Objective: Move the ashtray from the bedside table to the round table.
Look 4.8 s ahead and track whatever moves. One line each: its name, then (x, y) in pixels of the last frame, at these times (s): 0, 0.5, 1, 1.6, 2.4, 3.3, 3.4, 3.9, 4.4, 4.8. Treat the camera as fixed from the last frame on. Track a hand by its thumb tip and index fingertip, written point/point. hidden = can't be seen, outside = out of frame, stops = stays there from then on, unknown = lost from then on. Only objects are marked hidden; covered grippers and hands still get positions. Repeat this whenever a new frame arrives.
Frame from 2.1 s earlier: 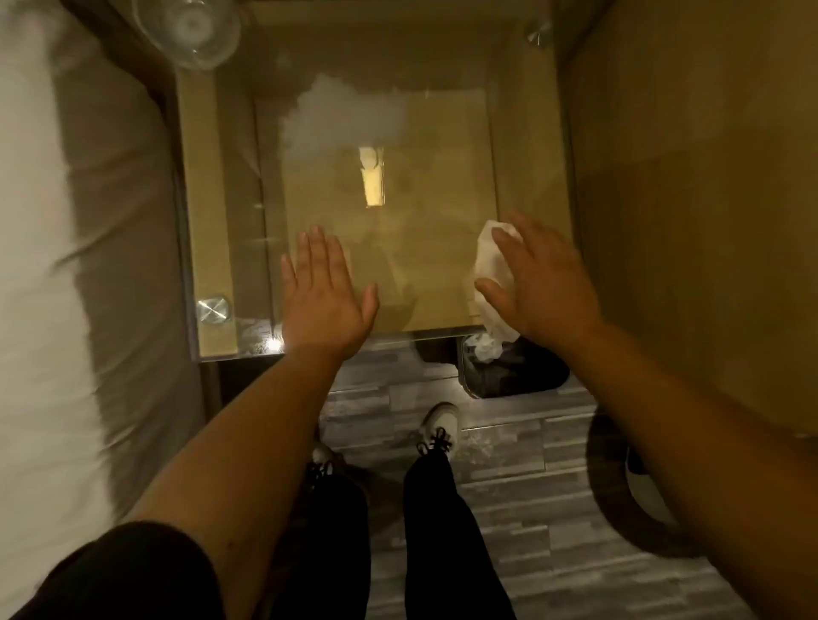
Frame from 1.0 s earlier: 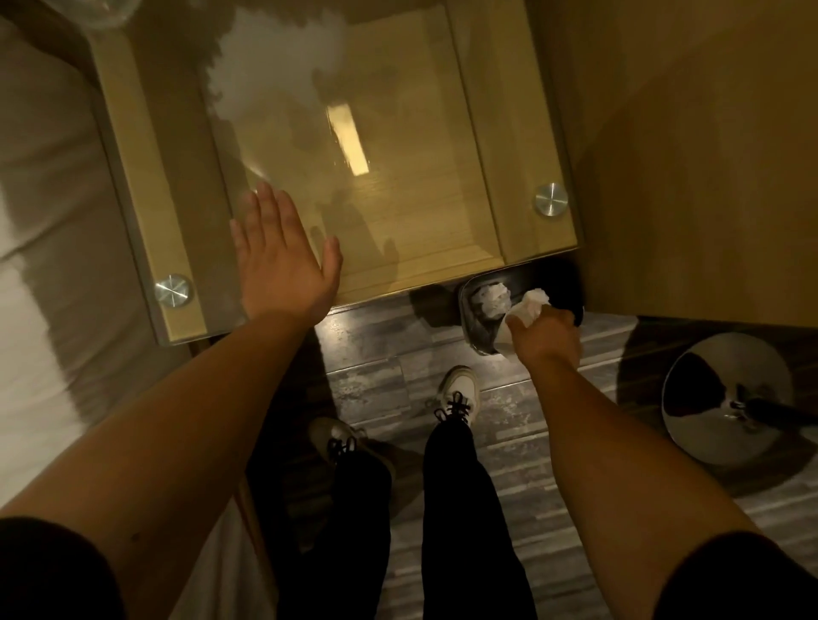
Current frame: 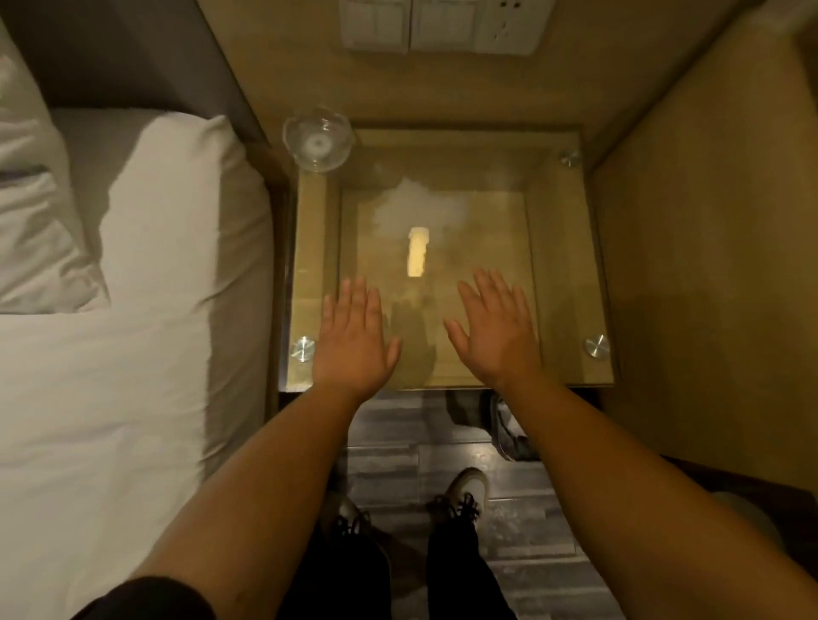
clear glass ashtray: (318, 139) (318, 139) (318, 139) (320, 138) (410, 246) outside outside outside outside outside
left hand: (398, 333)/(368, 284) (342, 315)/(311, 267) (306, 237)/(272, 190) (324, 167)/(284, 116) (405, 290)/(383, 211) outside outside outside outside outside
right hand: (449, 317)/(462, 280) (387, 302)/(407, 261) (339, 222)/(359, 174) (329, 171)/(344, 113) (402, 290)/(453, 224) outside outside outside outside outside

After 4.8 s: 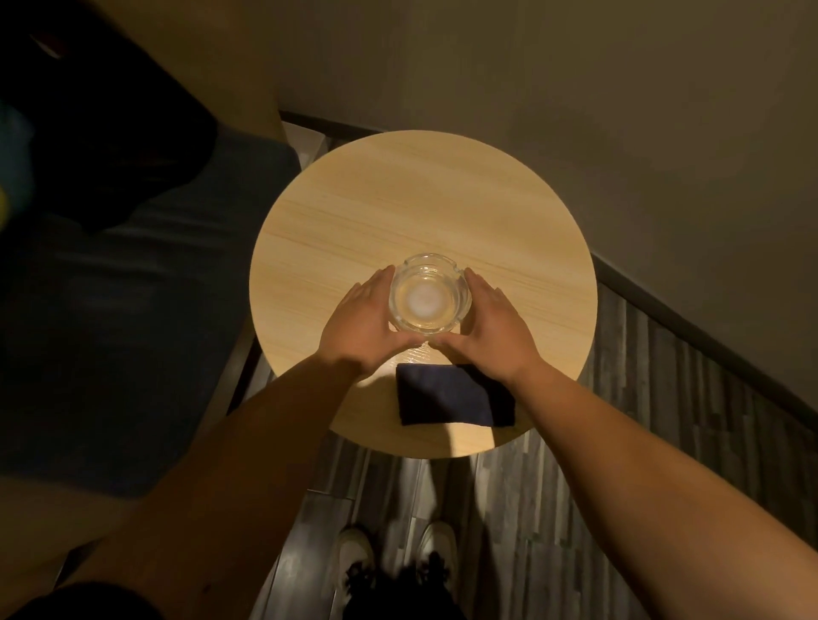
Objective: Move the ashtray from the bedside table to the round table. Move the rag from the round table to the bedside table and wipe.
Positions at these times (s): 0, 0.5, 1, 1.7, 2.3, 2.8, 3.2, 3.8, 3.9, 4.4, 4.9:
dark blue folded rag: (454, 395) (454, 395) (454, 395) (446, 423) outside outside hidden outside outside outside outside
left hand: (429, 336)/(403, 268) (426, 333)/(395, 265) (418, 354)/(391, 298) (422, 448)/(435, 397) outside outside unknown
right hand: (428, 335)/(463, 266) (432, 339)/(466, 271) (462, 367)/(470, 315) (478, 459)/(467, 416) outside outside unknown

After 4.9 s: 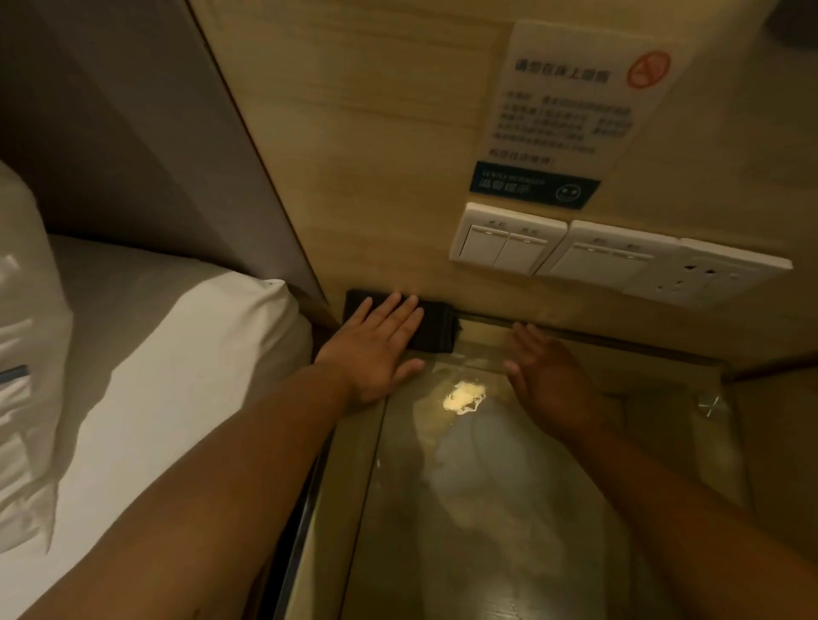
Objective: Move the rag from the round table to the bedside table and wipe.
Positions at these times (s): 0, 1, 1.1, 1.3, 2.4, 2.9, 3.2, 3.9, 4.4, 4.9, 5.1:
dark blue folded rag: (404, 321) (356, 532) (348, 566) outside (403, 577) (466, 333) (466, 345) (449, 568) outside outside (487, 425)
left hand: (422, 358)/(419, 305) (384, 602)/(374, 505) outside/(368, 538) outside/(360, 604) (383, 569)/(401, 548) (465, 350)/(475, 314) (468, 370)/(482, 333) (455, 610)/(471, 552) outside outside (482, 418)/(485, 399)
right hand: (506, 361)/(506, 334) (522, 458)/(526, 416) (524, 487)/(531, 437) (526, 535)/(534, 477) (558, 544)/(567, 501) (557, 443)/(570, 407) (559, 442)/(572, 407) (578, 541)/(588, 491) (579, 616)/(591, 558) outside/(591, 560) outside/(587, 567)

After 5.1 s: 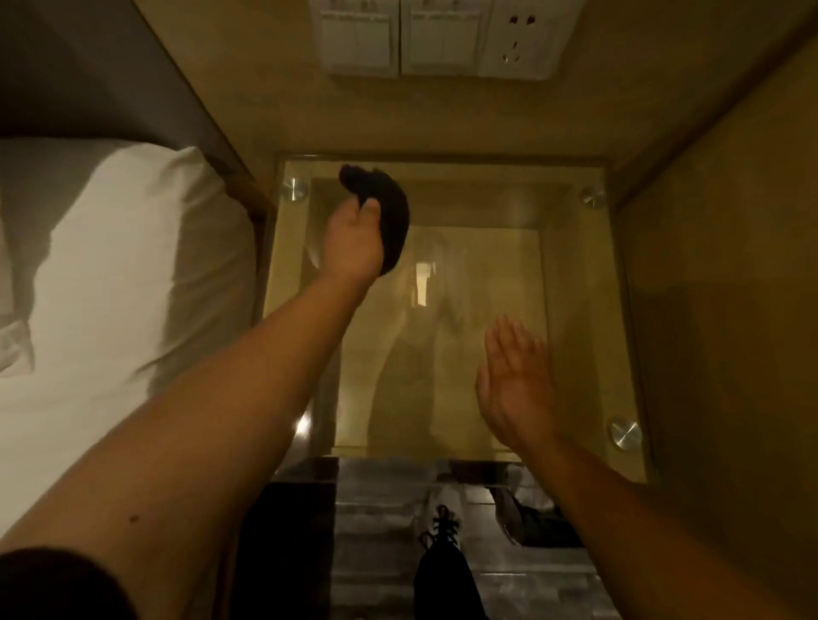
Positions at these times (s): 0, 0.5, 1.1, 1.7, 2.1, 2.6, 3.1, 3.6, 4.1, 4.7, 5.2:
dark blue folded rag: (381, 215) (434, 170) (429, 356) (426, 461) (436, 386) (516, 169) (513, 265) (500, 444) (535, 438) (578, 175) (586, 303)
left hand: (370, 200)/(378, 196) (436, 196)/(446, 161) (435, 388)/(444, 347) (432, 495)/(442, 450) (408, 369)/(421, 379) (523, 183)/(528, 159) (521, 289)/(532, 253) (506, 479)/(522, 431) (510, 427)/(510, 418) (592, 192)/(592, 164) (594, 333)/(608, 294)
right hand: (482, 369)/(493, 334) (483, 367)/(493, 331) (503, 361)/(508, 331) (552, 377)/(561, 342) (552, 380)/(561, 345) (555, 372)/(560, 350) (585, 375)/(589, 344) (600, 406)/(611, 365) (601, 411)/(612, 370) (606, 406)/(605, 383) (657, 415)/(665, 377)

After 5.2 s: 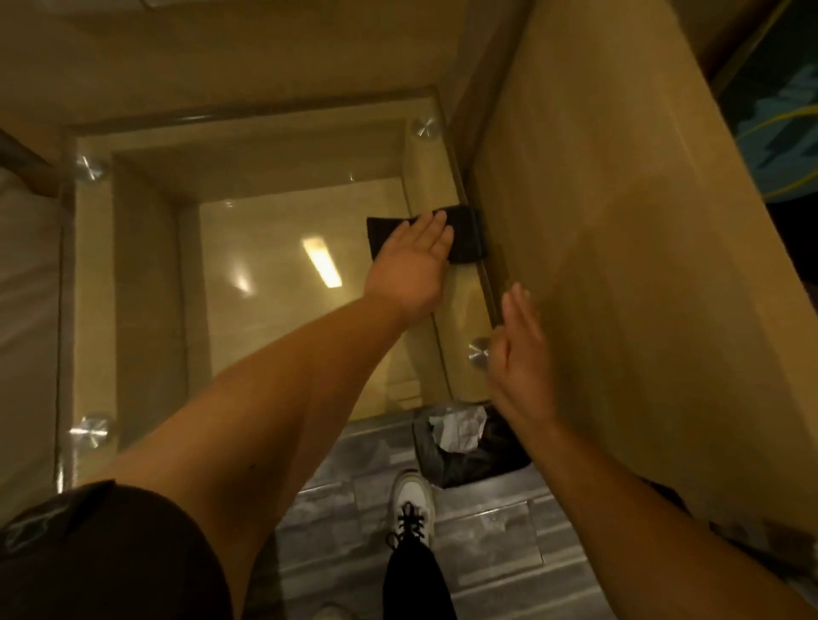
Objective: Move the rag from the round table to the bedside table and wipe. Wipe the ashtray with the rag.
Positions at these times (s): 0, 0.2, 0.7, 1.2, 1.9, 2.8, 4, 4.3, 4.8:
dark blue folded rag: (427, 235) (440, 311) (434, 412) (397, 398) outside outside outside outside outside
left hand: (439, 263)/(447, 222) (455, 340)/(463, 295) (444, 448)/(461, 395) (378, 418)/(392, 370) outside outside outside outside outside
right hand: (499, 328)/(506, 291) (527, 353)/(536, 306) (480, 447)/(480, 384) (438, 442)/(423, 383) outside/(466, 615) outside outside outside outside

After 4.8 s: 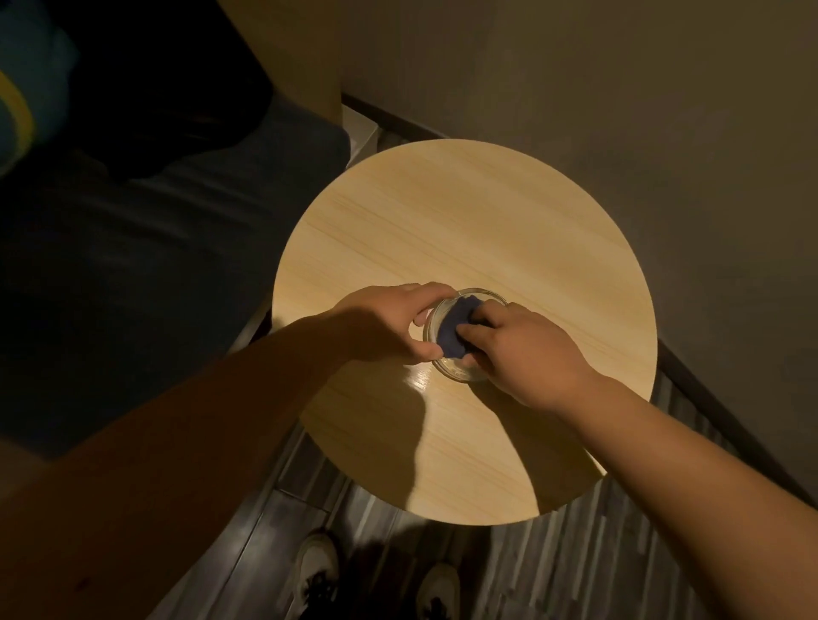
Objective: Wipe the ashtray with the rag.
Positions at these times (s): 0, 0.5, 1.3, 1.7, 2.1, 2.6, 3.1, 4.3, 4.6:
clear glass ashtray: (468, 334) (467, 330) (471, 330) (471, 326) (471, 317) (474, 322) (479, 321) (471, 316) (470, 311)
dark blue folded rag: (460, 329) (462, 336) (481, 374) (477, 363) (482, 354) (475, 358) (466, 370) (525, 340) (528, 335)
left hand: (443, 344)/(460, 293) (445, 349)/(450, 297) (450, 347)/(451, 290) (453, 346)/(446, 292) (456, 343)/(442, 297) (460, 344)/(447, 292) (460, 344)/(446, 297) (442, 330)/(456, 275) (437, 312)/(463, 258)
right hand: (463, 354)/(453, 325) (462, 323)/(452, 322) (461, 340)/(453, 346) (469, 353)/(459, 355) (489, 316)/(490, 322) (462, 321)/(455, 325) (470, 336)/(472, 346) (519, 289)/(517, 313) (512, 285)/(507, 300)

